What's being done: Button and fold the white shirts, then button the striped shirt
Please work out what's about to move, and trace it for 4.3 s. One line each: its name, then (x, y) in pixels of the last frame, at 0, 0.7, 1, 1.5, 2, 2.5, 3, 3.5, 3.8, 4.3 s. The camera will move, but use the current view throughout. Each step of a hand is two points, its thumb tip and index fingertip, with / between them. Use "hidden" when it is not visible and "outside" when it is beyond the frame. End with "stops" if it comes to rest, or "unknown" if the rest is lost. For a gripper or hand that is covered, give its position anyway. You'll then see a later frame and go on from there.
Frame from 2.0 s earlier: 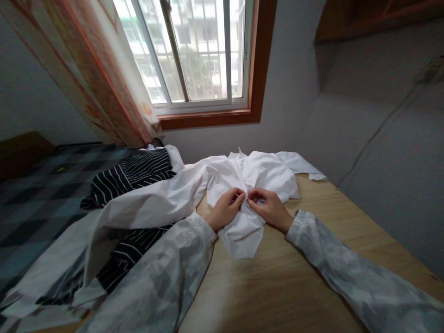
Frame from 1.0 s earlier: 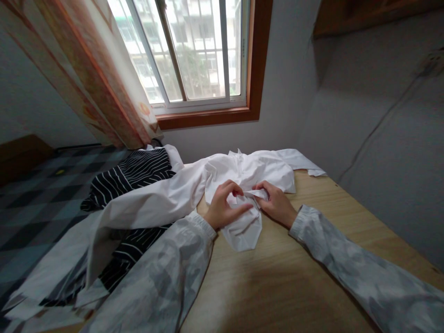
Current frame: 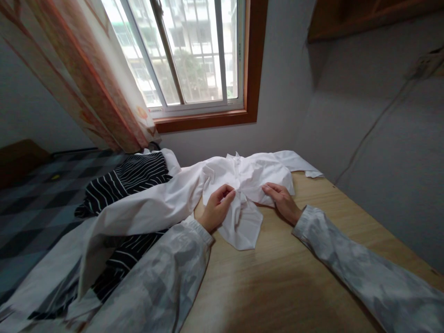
left hand: (237, 192)/(234, 199) (239, 193)/(232, 196) (236, 191)/(232, 201) (236, 189)/(230, 200) (236, 189)/(232, 199) (240, 195)/(236, 207) (247, 201)/(240, 212) stops
right hand: (262, 187)/(265, 197) (267, 183)/(267, 181) (268, 176)/(267, 171) (274, 208)/(279, 205) (273, 171)/(277, 177) (251, 190)/(251, 194) (250, 195)/(248, 197) (248, 200)/(246, 201) stops

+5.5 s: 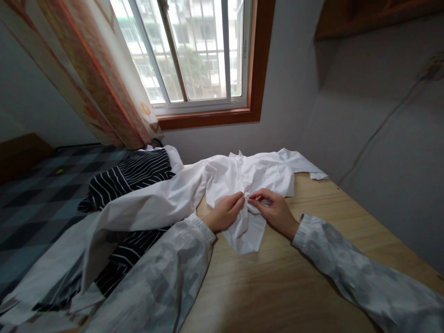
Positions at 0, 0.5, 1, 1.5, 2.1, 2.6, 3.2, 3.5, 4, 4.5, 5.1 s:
left hand: (246, 199)/(241, 208) (245, 200)/(245, 207) (245, 202)/(242, 210) (246, 205)/(241, 212) (245, 199)/(245, 198) (249, 204)/(248, 201) (248, 204)/(247, 201) (250, 202)/(248, 197) (250, 202)/(250, 201) (252, 206)/(250, 209) (245, 204)/(245, 202)
right hand: (248, 201)/(249, 200) (248, 202)/(249, 202) (249, 203)/(249, 202) (249, 205)/(250, 205) (250, 202)/(250, 202) (250, 203)/(250, 204) (249, 202)/(250, 202) (250, 200)/(251, 200) (249, 202)/(252, 202) (253, 205)/(251, 205) (272, 179)/(271, 173)

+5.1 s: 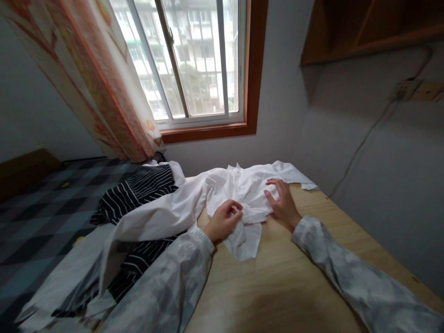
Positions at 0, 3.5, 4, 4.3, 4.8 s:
white button-up shirt: (243, 194) (238, 180) (245, 192) (246, 204) (230, 219)
left hand: (243, 215)/(243, 212) (227, 183)/(218, 186) (237, 207)/(235, 195) (223, 213)/(232, 202) (193, 203)/(202, 197)
right hand: (267, 191)/(266, 185) (276, 178)/(270, 174) (252, 219)/(241, 217) (256, 182)/(244, 171) (243, 184)/(248, 188)

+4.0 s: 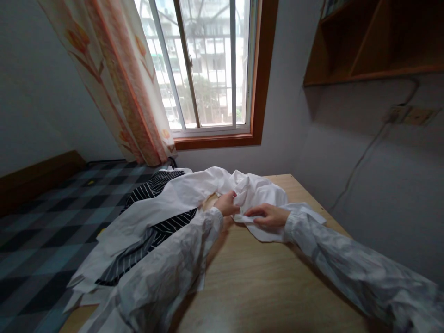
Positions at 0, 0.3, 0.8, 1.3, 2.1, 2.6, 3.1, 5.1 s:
white button-up shirt: (248, 198) (248, 209) (234, 222) (232, 215) (227, 211) (237, 215) (238, 203) (239, 215)
left hand: (241, 211)/(239, 201) (228, 216)/(236, 207) (202, 205)/(210, 201) (194, 178)/(195, 180) (191, 180)/(186, 178) (178, 173)/(176, 172) (171, 164)/(169, 165) (185, 180)/(185, 173)
right hand: (253, 222)/(244, 220) (258, 190)/(248, 180) (247, 191)/(251, 195) (271, 182)/(272, 181) (290, 163)/(294, 164) (302, 186)/(309, 184) (311, 160)/(322, 160) (319, 181)/(321, 183)

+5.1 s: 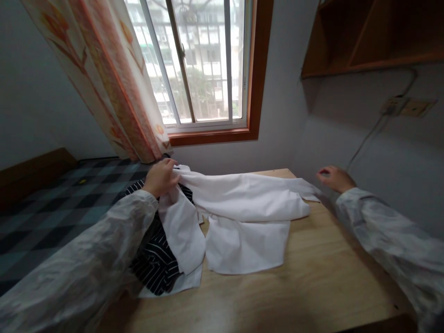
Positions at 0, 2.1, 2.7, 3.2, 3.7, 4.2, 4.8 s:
white button-up shirt: (237, 211) (246, 219) (246, 220) (247, 213) (246, 211) (247, 213) (257, 216)
left hand: (181, 177)/(181, 169) (218, 176)/(215, 178) (231, 205)/(231, 193) (242, 207)/(241, 196) (222, 208)/(228, 203) stops
right hand: (316, 175)/(318, 176) (265, 159)/(265, 158) (255, 205)/(255, 193) (249, 194)/(252, 185) (291, 201)/(289, 197) (292, 195)/(289, 191) (305, 208)/(304, 210)

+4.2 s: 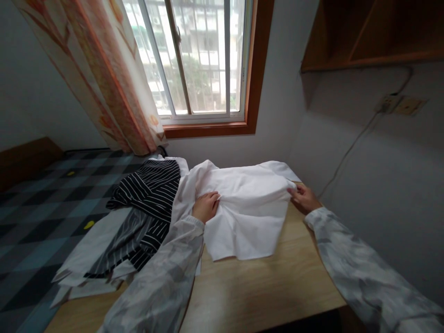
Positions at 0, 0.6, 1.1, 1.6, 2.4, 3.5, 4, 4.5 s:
white button-up shirt: (243, 205) (252, 209) (258, 211) (257, 210) (247, 204) (250, 208) (254, 213) (252, 215)
left hand: (218, 200)/(222, 197) (218, 201)/(221, 195) (218, 208)/(210, 211) (216, 213)/(212, 215) (218, 196)/(211, 187) (224, 213)/(223, 213) (221, 230)/(208, 230) (246, 229)/(243, 207)
right hand: (287, 188)/(284, 185) (299, 201)/(298, 203) (305, 201)/(314, 205) (308, 218)/(309, 212) (266, 206)/(263, 192) (278, 199)/(279, 187) (296, 209)/(296, 196) (267, 211)/(262, 195)

